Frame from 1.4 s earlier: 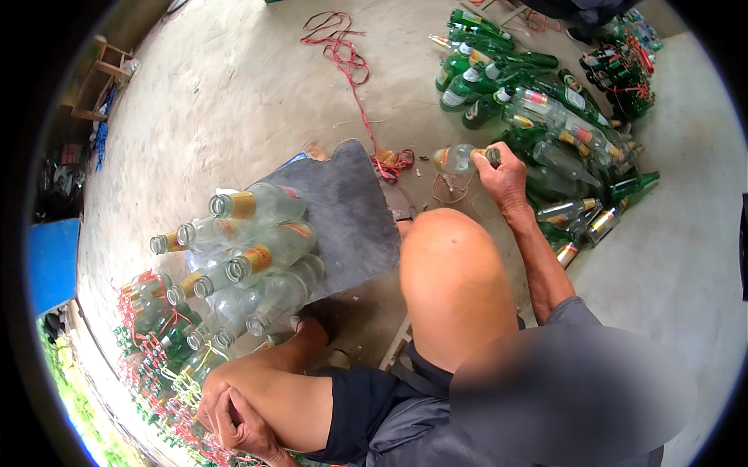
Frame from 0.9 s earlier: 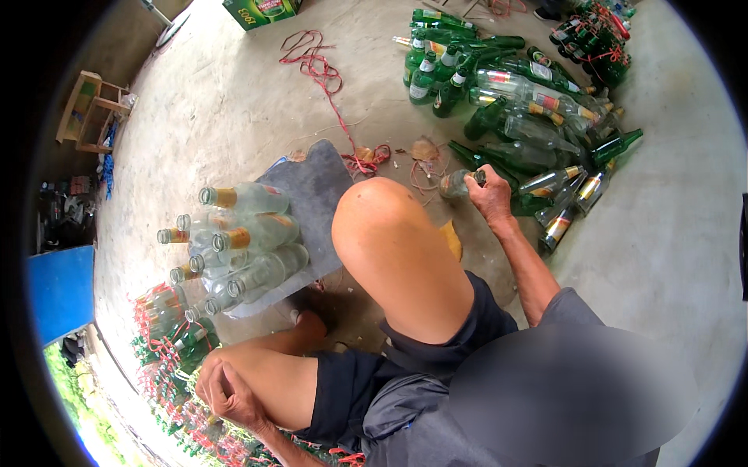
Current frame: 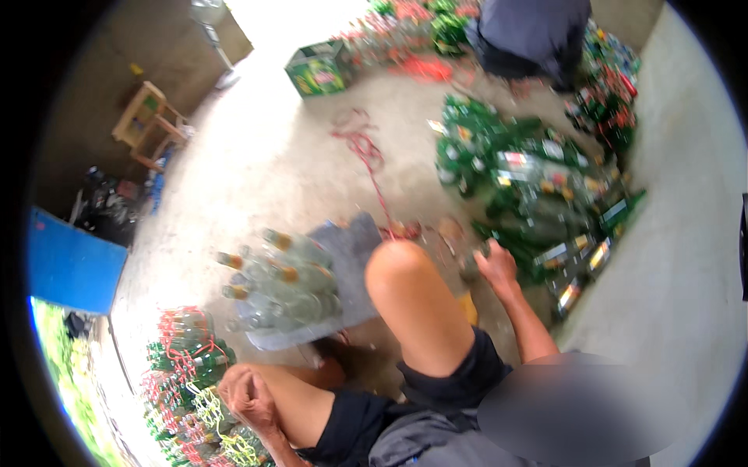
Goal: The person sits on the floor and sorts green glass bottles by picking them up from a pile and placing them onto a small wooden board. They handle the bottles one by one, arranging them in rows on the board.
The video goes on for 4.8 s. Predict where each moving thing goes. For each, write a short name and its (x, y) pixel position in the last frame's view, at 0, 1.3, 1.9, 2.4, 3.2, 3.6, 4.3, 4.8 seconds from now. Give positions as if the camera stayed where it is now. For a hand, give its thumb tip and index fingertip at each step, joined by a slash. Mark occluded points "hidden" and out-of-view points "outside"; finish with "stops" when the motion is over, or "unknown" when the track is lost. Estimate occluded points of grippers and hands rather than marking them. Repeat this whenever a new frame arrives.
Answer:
green glass bottle: (537, 275) (537, 275) (537, 275) (537, 278) (541, 256) (523, 225) (488, 201) (488, 195)
right hand: (477, 254)/(488, 250) (493, 311)/(499, 303) (542, 280)/(563, 274) (550, 268)/(558, 266) (547, 248)/(556, 243) (527, 215)/(536, 211) (495, 187)/(505, 181) (493, 180)/(503, 173)

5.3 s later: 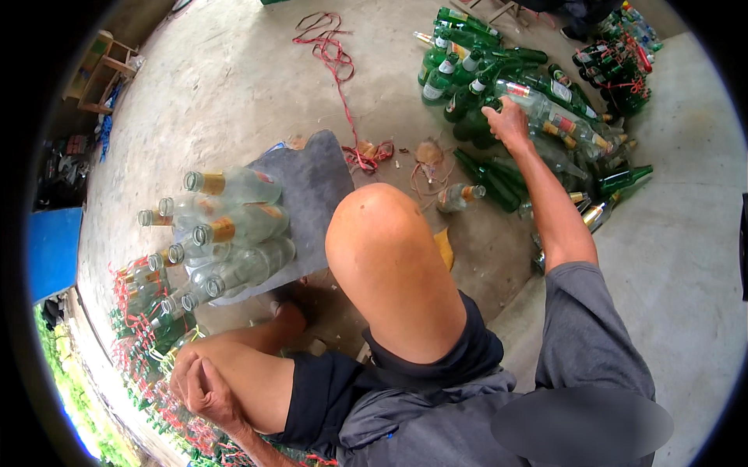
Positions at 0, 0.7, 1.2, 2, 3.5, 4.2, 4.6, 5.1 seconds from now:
green glass bottle: (489, 179) (489, 179) (486, 183) (491, 196) (500, 204) (498, 204) (495, 195) (492, 186)
right hand: (483, 109)/(496, 103) (472, 159)/(466, 148) (468, 164)/(456, 152) (466, 166)/(461, 160) (480, 174)/(484, 166) (475, 162)/(483, 153) (477, 155)/(486, 145) (480, 150)/(491, 140)

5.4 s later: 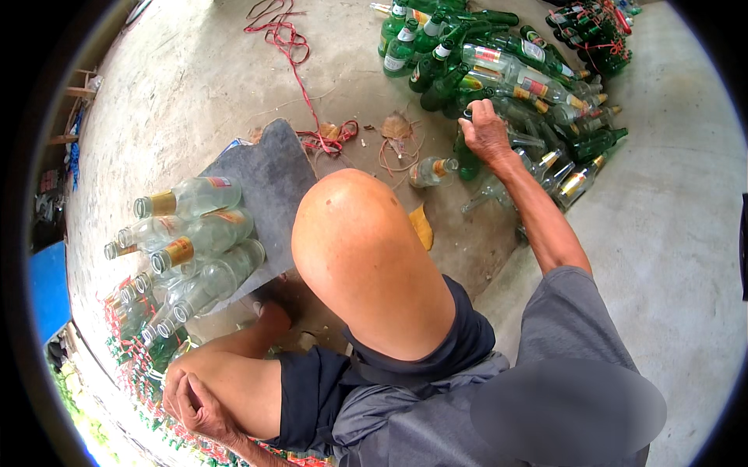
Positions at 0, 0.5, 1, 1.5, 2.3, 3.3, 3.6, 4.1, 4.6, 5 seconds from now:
green glass bottle: (467, 153) (446, 137) (420, 108) (406, 80) stops
unlabelled clear glass bottle: (493, 189) (493, 189) (493, 189) (493, 189) (493, 189) (493, 189) (493, 189) (493, 189) (504, 177) (503, 179)
right hand: (461, 121)/(471, 109) (459, 116)/(469, 102) (436, 94)/(444, 80) (416, 68)/(423, 53) (444, 76)/(444, 73) (468, 159)/(466, 149) (466, 156)/(464, 148) (472, 161)/(470, 154) (466, 199)/(470, 205) (468, 198)/(472, 208)

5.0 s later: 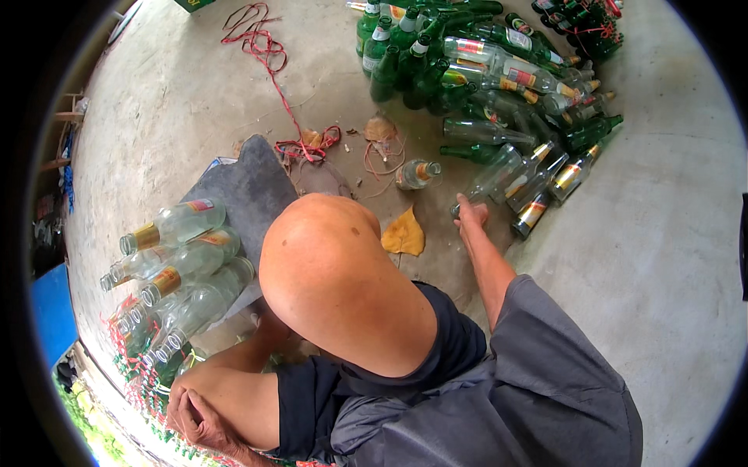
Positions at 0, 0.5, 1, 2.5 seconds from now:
unlabelled clear glass bottle: (492, 176) (501, 175) (517, 181) (512, 190)
left hand: (191, 395)/(185, 392) (191, 392)/(186, 389) (193, 388)/(186, 385) (203, 399)/(199, 399)
right hand: (460, 195)/(465, 205) (468, 199)/(472, 206) (506, 205)/(507, 216) (513, 176)/(526, 170)

